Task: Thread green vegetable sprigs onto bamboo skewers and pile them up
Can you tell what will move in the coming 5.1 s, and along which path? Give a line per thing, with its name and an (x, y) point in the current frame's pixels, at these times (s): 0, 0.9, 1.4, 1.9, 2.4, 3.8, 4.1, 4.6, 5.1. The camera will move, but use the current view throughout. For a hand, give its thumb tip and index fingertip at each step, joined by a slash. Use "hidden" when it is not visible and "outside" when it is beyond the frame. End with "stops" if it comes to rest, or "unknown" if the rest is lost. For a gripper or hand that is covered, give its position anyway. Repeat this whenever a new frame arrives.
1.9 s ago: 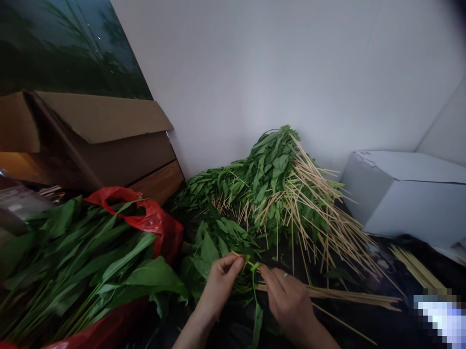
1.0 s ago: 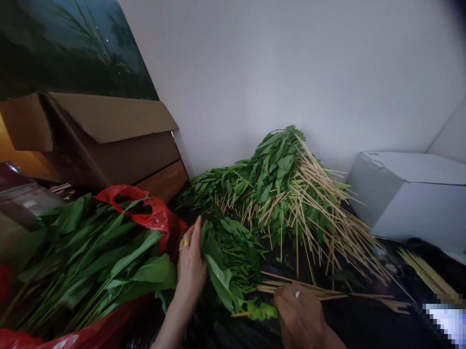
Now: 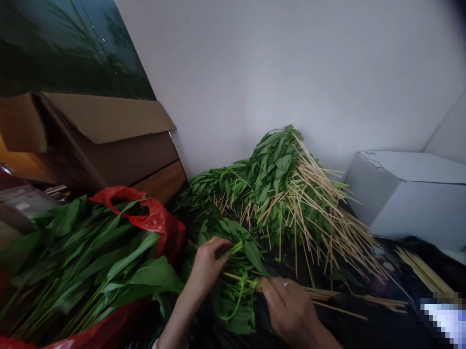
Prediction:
bamboo skewer loaded with green sprigs: (255, 284) (260, 267) (260, 266) (261, 266) (260, 268) (254, 274) (246, 305) (247, 305) (249, 299)
leafy green sprig: (226, 254) (217, 255) (220, 259) (220, 260) (225, 262) (232, 288) hidden hidden hidden
left hand: (231, 250)/(234, 247) (232, 248)/(236, 242) (236, 250)/(239, 245) (236, 251)/(239, 245) (238, 253)/(241, 246) (237, 271)/(240, 263) (218, 254)/(230, 252) (243, 263)/(247, 265) (245, 256)/(248, 256)
right hand: (272, 293)/(258, 282) (275, 279)/(264, 268) (277, 279)/(265, 267) (277, 279)/(265, 266) (275, 280)/(264, 267) (270, 287)/(259, 277) (260, 312)/(252, 306) (258, 311)/(252, 305) (260, 307)/(251, 301)

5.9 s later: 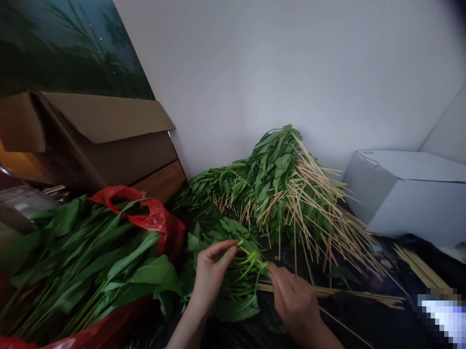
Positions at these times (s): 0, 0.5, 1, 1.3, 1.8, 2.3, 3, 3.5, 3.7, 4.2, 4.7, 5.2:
bamboo skewer loaded with green sprigs: (261, 264) (261, 264) (260, 264) (260, 265) (260, 266) (258, 267) (245, 311) (244, 309) (248, 293) (259, 265) stops
leafy green sprig: (224, 258) (224, 259) (224, 259) (225, 260) (226, 263) (236, 274) hidden hidden hidden hidden hidden hidden
leafy green sprig: hidden hidden hidden hidden hidden hidden hidden (234, 261) (226, 248) (221, 254) (223, 256) (222, 257)
left hand: (237, 249)/(237, 243) (237, 249)/(238, 245) (237, 249)/(238, 246) (239, 250)/(240, 249) (238, 250)/(241, 246) (246, 257)/(248, 259) (245, 263)/(249, 266) (244, 267)/(245, 265) (238, 248)/(238, 246) (234, 248)/(235, 243) (237, 251)/(239, 246) (235, 249)/(238, 246)
right hand: (275, 277)/(266, 266) (274, 277)/(266, 265) (275, 278)/(266, 266) (274, 278)/(265, 266) (273, 279)/(263, 269) (272, 280)/(262, 269) (256, 316)/(253, 316) (256, 313)/(251, 310) (260, 301)/(252, 293) (272, 277)/(265, 266) stops

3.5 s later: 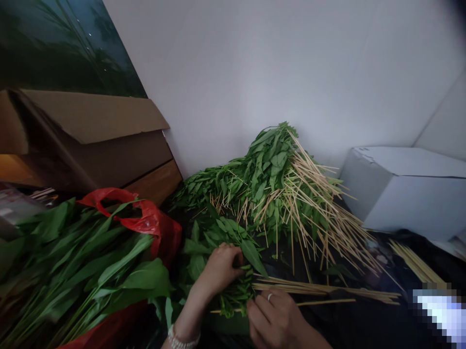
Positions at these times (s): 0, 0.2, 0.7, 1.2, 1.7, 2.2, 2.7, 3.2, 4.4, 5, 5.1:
bamboo skewer loaded with green sprigs: (241, 310) (245, 294) (256, 265) (257, 265) (257, 264) (255, 265) (252, 270) (239, 317) (255, 265) stops
leafy green sprig: (232, 262) (223, 249) (217, 255) (219, 257) (218, 259) (221, 259) (226, 272) hidden hidden hidden hidden
leafy green sprig: hidden hidden hidden hidden hidden hidden hidden (228, 265) (218, 263) (220, 268) (221, 270)
left hand: (241, 267)/(242, 265) (235, 249)/(235, 247) (230, 249)/(231, 243) (234, 252)/(235, 246) (232, 250)/(235, 246) (234, 251)/(237, 245) (234, 263)/(238, 258) (239, 264)/(250, 263) (232, 251)/(235, 246) (234, 252)/(238, 248) (235, 253)/(240, 249)
right hand: (253, 315)/(248, 312) (257, 302)/(249, 294) (269, 277)/(262, 266) (271, 277)/(261, 265) (270, 277)/(261, 265) (270, 277)/(260, 267) (266, 282)/(257, 274) (253, 318)/(245, 314) (268, 278)/(260, 267) stops

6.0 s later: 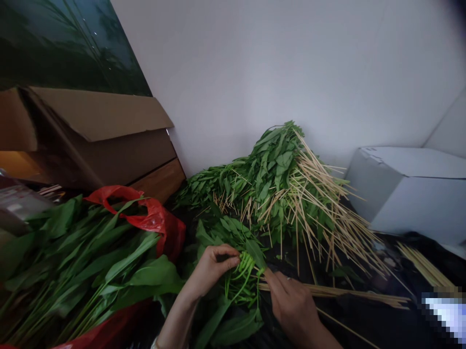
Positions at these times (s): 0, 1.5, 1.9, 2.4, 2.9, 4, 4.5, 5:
bamboo skewer loaded with green sprigs: (256, 269) (287, 245) (267, 259) (255, 267) (253, 262) (221, 166) (219, 160) (221, 160)
left hand: (242, 259)/(241, 261) (207, 251)/(215, 234) (264, 260)/(261, 241) (250, 269)/(254, 252) (246, 263)/(253, 236) (240, 275)/(241, 261) unknown
right hand: (274, 283)/(263, 271) (304, 261)/(300, 252) (287, 275)/(280, 262) (281, 285)/(267, 271) (275, 279)/(262, 266) (268, 177)/(257, 175) (226, 167)/(229, 161) (226, 176)/(227, 169)

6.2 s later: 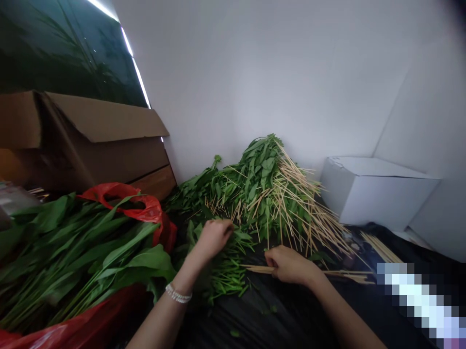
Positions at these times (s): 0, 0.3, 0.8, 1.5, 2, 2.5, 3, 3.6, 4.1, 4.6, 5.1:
thin bamboo skewer: hidden (304, 272) (300, 270) (295, 265) (295, 269) (296, 268) (288, 261) (281, 254) (279, 256) (281, 259) (281, 262)
small green sprig: hidden hidden hidden hidden hidden (230, 261) (228, 236) (228, 241) (229, 244) stops
bunch of loose green leaves: (208, 235) (196, 241) (195, 240) (195, 240) hidden hidden hidden hidden hidden hidden hidden
left hand: (228, 231)/(233, 230) (204, 218)/(205, 198) (226, 224)/(231, 220) (225, 243)/(238, 224) (217, 240)/(219, 212) (234, 264)/(239, 261) (230, 227)/(230, 226) (231, 234)/(233, 227) (232, 237)/(232, 232) stops
right hand: (279, 272)/(272, 270) (272, 272)/(269, 272) (271, 267)/(269, 272) (260, 256)/(261, 262) (262, 261)/(262, 268) (261, 260)/(262, 267) (261, 248)/(252, 248) (259, 246)/(248, 232) (259, 249)/(246, 236) stops

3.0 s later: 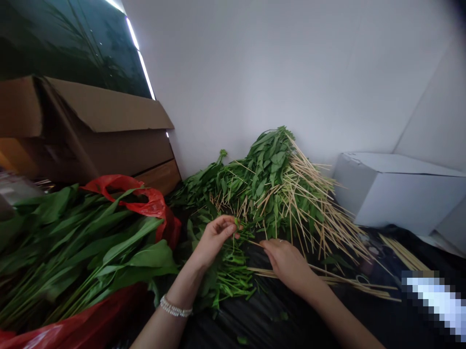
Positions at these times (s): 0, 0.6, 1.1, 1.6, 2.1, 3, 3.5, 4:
thin bamboo skewer: (300, 264) (293, 257) (291, 260) (293, 262) (294, 265) (288, 268) (286, 259) (285, 260)
small green sprig: (235, 236) (235, 240) (236, 243) (236, 245) (235, 246) (234, 245) (247, 251) (247, 252)
left hand: (238, 225)/(237, 224) (238, 233)/(240, 225) (239, 237)/(238, 231) (241, 239)/(241, 232) (240, 237)/(238, 232) (238, 234)/(236, 235) (246, 248)/(251, 247) (242, 260)/(249, 259)
right hand: (269, 249)/(260, 248) (269, 248)/(256, 232) (269, 250)/(255, 236) (267, 251)/(254, 238) (267, 252)/(256, 239) (266, 254)/(255, 244) (267, 250)/(260, 243) (267, 251)/(259, 244)

